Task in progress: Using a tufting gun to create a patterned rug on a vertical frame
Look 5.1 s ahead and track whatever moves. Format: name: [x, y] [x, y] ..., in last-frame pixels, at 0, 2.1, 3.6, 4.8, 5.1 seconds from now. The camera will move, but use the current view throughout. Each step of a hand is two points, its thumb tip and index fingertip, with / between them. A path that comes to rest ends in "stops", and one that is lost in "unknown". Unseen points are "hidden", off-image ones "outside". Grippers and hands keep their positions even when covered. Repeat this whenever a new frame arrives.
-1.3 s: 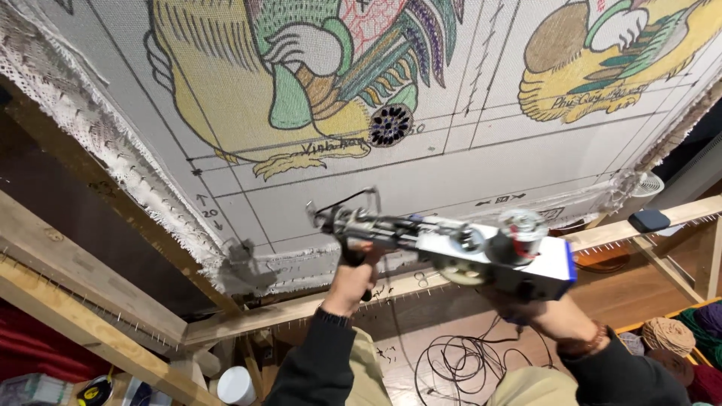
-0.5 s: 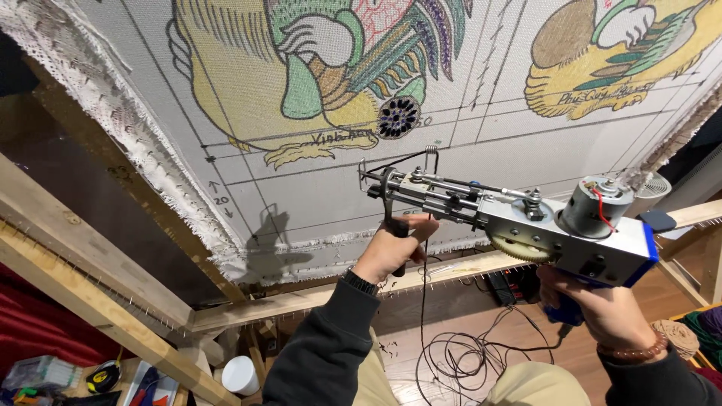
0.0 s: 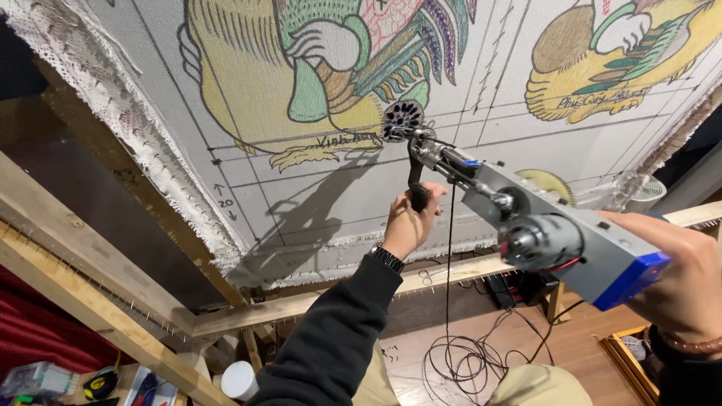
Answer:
silver and blue tufting gun: [519, 214] [484, 208] [509, 200] [574, 221] [575, 221]
left hand: [440, 191]/[446, 195] [421, 184]/[424, 182] [425, 164]/[428, 174] [488, 206]/[494, 211] [481, 212]/[482, 211]
right hand: [604, 254]/[590, 219] [544, 221]/[526, 193] unknown

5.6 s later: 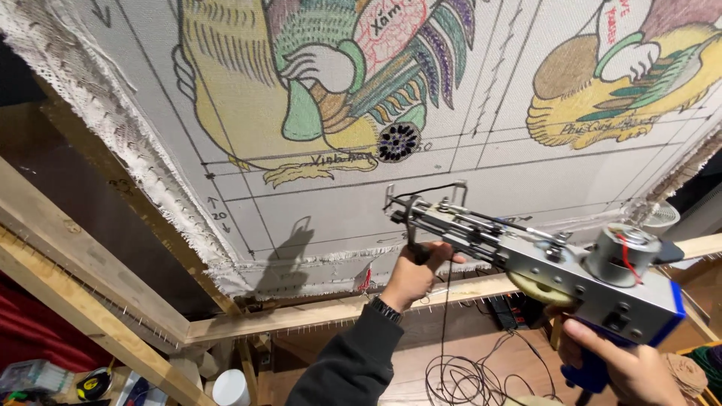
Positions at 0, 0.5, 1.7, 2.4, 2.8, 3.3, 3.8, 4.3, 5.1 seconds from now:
silver and blue tufting gun: [547, 265] [517, 262] [609, 292] [607, 301] [597, 295] [540, 277] [552, 276] [524, 243] [496, 227]
left hand: [448, 244]/[453, 258] [428, 257]/[427, 265] [410, 195]/[384, 151] [406, 192]/[378, 155] [422, 224]/[417, 205] [463, 261]/[424, 259] [466, 262]/[437, 262] [460, 222]/[459, 234] [441, 205]/[435, 214]
right hand: [570, 328]/[570, 338] [563, 318]/[551, 327] [645, 367]/[601, 336] [698, 372]/[648, 342] [640, 371]/[594, 338] [575, 336]/[551, 329] [589, 344]/[561, 331] [538, 317]/[565, 271] [521, 305]/[530, 268]

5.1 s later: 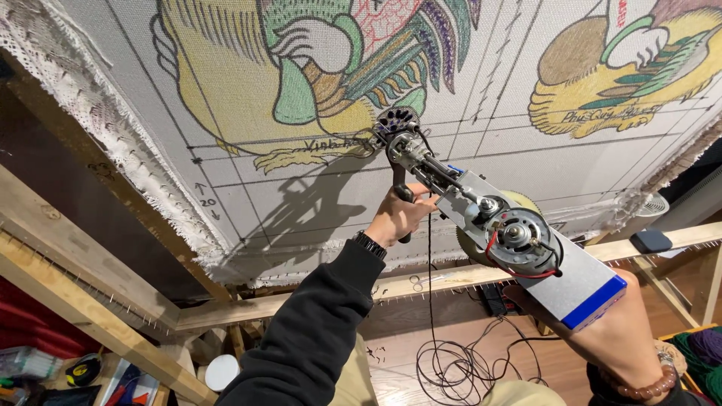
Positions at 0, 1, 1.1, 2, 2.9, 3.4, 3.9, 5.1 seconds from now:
silver and blue tufting gun: [496, 220] [497, 214] [499, 215] [498, 214] [463, 206] [464, 221] [481, 206] [468, 214]
left hand: [440, 196]/[433, 205] [439, 201]/[435, 198] [436, 202]/[439, 190] [443, 198]/[446, 191] [410, 180]/[412, 165] [396, 176]/[425, 190] [433, 182]/[427, 182] [391, 175]/[412, 182]
right hand: [521, 302]/[531, 263] [527, 305]/[539, 262] [524, 303]/[537, 256] [527, 299]/[542, 270] [508, 269]/[505, 230] [512, 286]/[507, 226] [520, 263]/[511, 236] [511, 262]/[506, 215]

